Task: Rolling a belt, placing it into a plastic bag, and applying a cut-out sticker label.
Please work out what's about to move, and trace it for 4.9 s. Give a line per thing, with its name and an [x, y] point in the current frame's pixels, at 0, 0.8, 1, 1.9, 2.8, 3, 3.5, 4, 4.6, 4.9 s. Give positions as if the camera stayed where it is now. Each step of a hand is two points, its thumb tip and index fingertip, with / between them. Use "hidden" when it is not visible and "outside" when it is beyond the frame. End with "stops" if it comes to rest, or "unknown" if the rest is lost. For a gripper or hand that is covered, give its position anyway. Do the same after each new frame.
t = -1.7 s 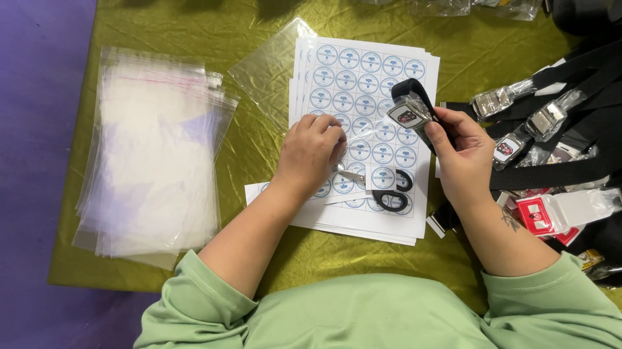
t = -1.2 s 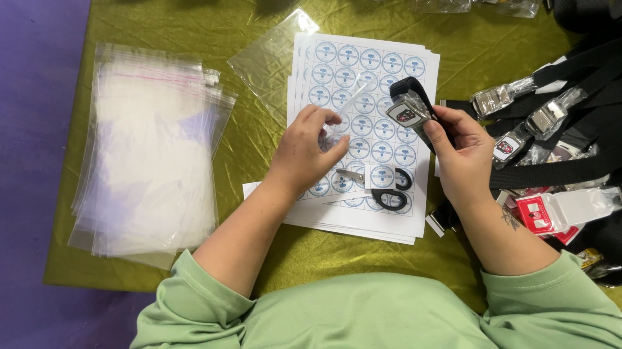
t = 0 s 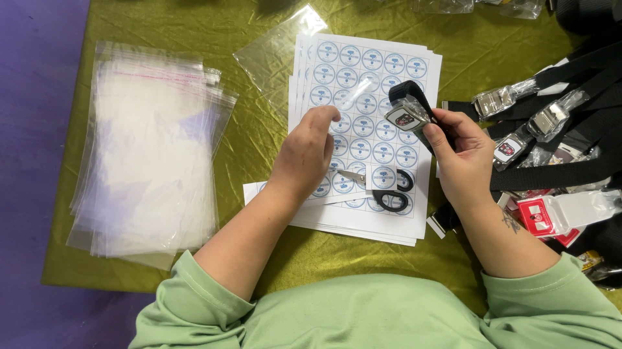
black belt with metal buckle: [411, 110] [401, 122] [387, 138] [397, 137] [396, 139] [385, 137] [406, 124] [390, 137] [374, 128] [375, 126]
clear plastic bag: [304, 68] [305, 66] [322, 62] [325, 74] [326, 103] [344, 126] [363, 120] [354, 123] [343, 119] [349, 114]
left hand: [322, 134]/[336, 119] [329, 126]/[336, 115] [344, 131]/[355, 119] [373, 155]/[399, 139] [375, 157]/[378, 115] [396, 180]/[405, 136] [324, 150]/[229, 100] [355, 139]/[353, 112] [349, 133]/[345, 103] [368, 147]/[357, 107]
right hand: [425, 126]/[428, 113] [414, 133]/[416, 121] [401, 146]/[404, 133] [400, 147]/[408, 133] [396, 145]/[402, 132] [395, 152]/[402, 144] [420, 139]/[428, 124] [399, 151]/[407, 135] [386, 161]/[382, 152] [390, 164]/[385, 157]

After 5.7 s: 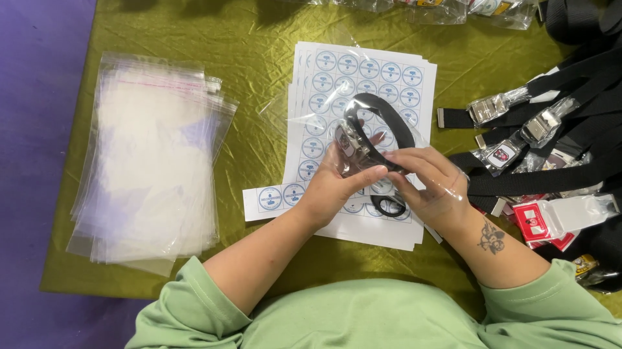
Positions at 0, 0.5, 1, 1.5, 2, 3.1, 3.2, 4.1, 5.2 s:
black belt with metal buckle: [377, 133] [374, 130] [371, 132] [367, 134] [369, 140] [376, 139] [375, 144] [366, 124] [298, 93]
clear plastic bag: [364, 124] [360, 119] [385, 141] [390, 150] [395, 150] [404, 165] [401, 163] [392, 150] [349, 93]
left hand: [384, 173]/[365, 130] [351, 142]/[345, 112] [292, 127]/[334, 107] [321, 127]/[346, 108] [333, 134]/[347, 112] [365, 157]/[360, 118] [361, 154]/[354, 114] [364, 153]/[357, 121] [306, 120]/[308, 99]
right hand: [385, 170]/[388, 158] [388, 169]/[386, 157] [384, 171]/[381, 163] [382, 170]/[379, 161] [369, 185]/[377, 168] [378, 181]/[378, 177] [374, 186]/[372, 178] [386, 170]/[403, 134] [395, 171]/[396, 159]

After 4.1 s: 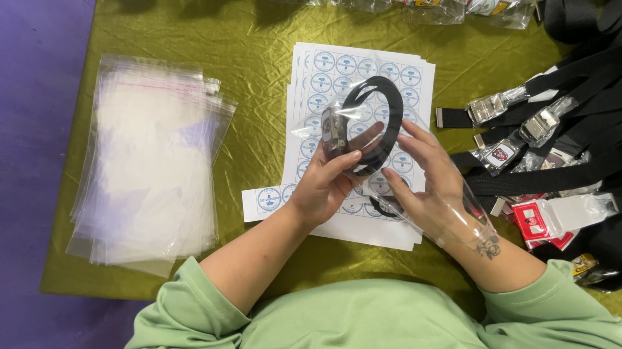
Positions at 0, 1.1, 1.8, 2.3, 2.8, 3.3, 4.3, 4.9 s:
black belt with metal buckle: [364, 124] [296, 94] [343, 100] stops
clear plastic bag: [391, 150] [347, 94] [379, 107] [384, 99] stops
cut-out square sticker label: [379, 183] [379, 183] [379, 183] [379, 183] [363, 152] [327, 122] [351, 151] [360, 159]
black-handled scissors: [381, 200] [381, 200] [381, 200] [381, 200] [379, 188] [377, 180] [365, 178] [366, 175]
left hand: [362, 153]/[356, 121] [305, 120]/[307, 99] [311, 108]/[284, 95] [322, 158]/[320, 152] [363, 156]/[359, 154] [331, 125]/[331, 118] [355, 154]/[337, 162] [367, 162]/[349, 170]
right hand: [385, 170]/[401, 134] [395, 171]/[395, 159] [409, 140]/[396, 138] [386, 185]/[387, 164] [383, 183]/[386, 176] [402, 207]/[403, 191] [386, 228]/[370, 214] [387, 224]/[371, 211]

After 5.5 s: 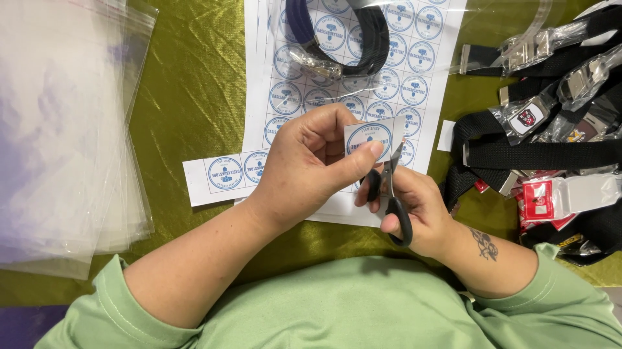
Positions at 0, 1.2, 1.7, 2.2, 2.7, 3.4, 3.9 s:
cut-out square sticker label: [369, 142] [361, 144] [363, 146] [370, 158] [369, 157] [350, 124] [368, 144]
black-handled scissors: [391, 192] [382, 188] [383, 188] [388, 191] [386, 188] [354, 174] [352, 178]
small white paper offcut: hidden hidden hidden hidden hidden [377, 126] [441, 147]
left hand: [381, 149]/[351, 157] [371, 141]/[361, 149] [377, 146]/[369, 152] [387, 157]/[380, 160] [387, 155]/[382, 159] [369, 123]/[354, 86] [386, 143]/[389, 136]
right hand: [389, 225]/[365, 186] [373, 214]/[369, 202] [372, 212]/[372, 202] [384, 219]/[370, 202] [378, 211]/[370, 202] [359, 191]/[372, 164] [449, 160]/[451, 162]

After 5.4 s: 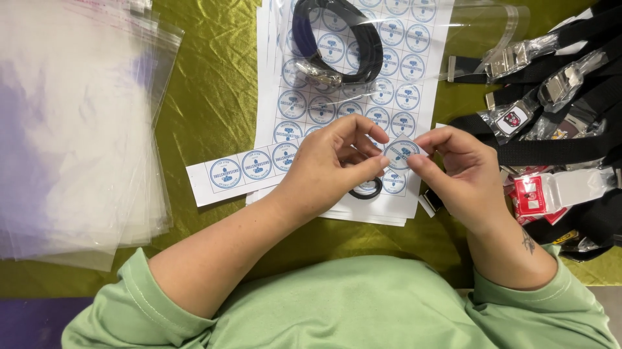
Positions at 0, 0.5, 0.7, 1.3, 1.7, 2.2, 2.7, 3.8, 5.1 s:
black belt with metal buckle: [336, 41] [336, 41] [336, 41] [336, 53] [336, 57] [340, 58] [340, 58] [317, 54] [345, 98]
clear plastic bag: [398, 46] [402, 48] [396, 44] [395, 76] [396, 87] [398, 88] [396, 87] [358, 25] [377, 29]
cut-out square sticker label: [401, 154] [541, 45] [473, 39] [372, 92] [349, 105] [344, 106] [339, 108] hidden hidden
left hand: [389, 161]/[384, 147] [302, 64]/[283, 28] [303, 75]/[294, 36] [320, 111]/[319, 47] [320, 120]/[324, 58] [320, 127]/[325, 50] [314, 118]/[337, 55] [293, 51]/outside [305, 56]/[310, 54]
right hand: [412, 157]/[415, 148] [555, 43]/[561, 44] [486, 39]/[486, 41] [391, 100]/[387, 101] [375, 105]/[361, 108] [375, 103]/[359, 102] [356, 112]/[367, 110] [398, 67]/[388, 71] [427, 55]/[424, 53]

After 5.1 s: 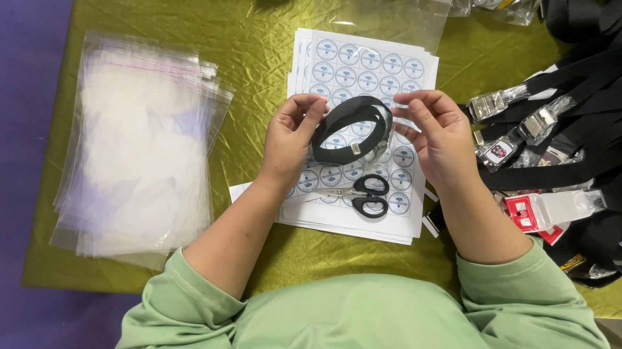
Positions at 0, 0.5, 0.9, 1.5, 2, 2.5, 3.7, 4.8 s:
black belt with metal buckle: [352, 131] [350, 131] [350, 134] [349, 131] [348, 132] [349, 139] [357, 108] [362, 104]
clear plastic bag: [374, 82] [372, 86] [373, 89] [364, 99] [357, 124] [355, 134] [358, 110] [362, 113]
left hand: [321, 101]/[325, 100] [312, 92]/[297, 78] [309, 93]/[312, 86] [304, 93]/[309, 83] [301, 93]/[302, 99] [291, 82]/[308, 93] [331, 110]/[324, 90] [324, 92]/[318, 87]
right hand: [414, 99]/[412, 98] [412, 105]/[431, 89] [412, 106]/[416, 99] [417, 104]/[423, 89] [418, 103]/[421, 99] [425, 103]/[429, 101] [389, 117]/[381, 105] [396, 118]/[391, 104]

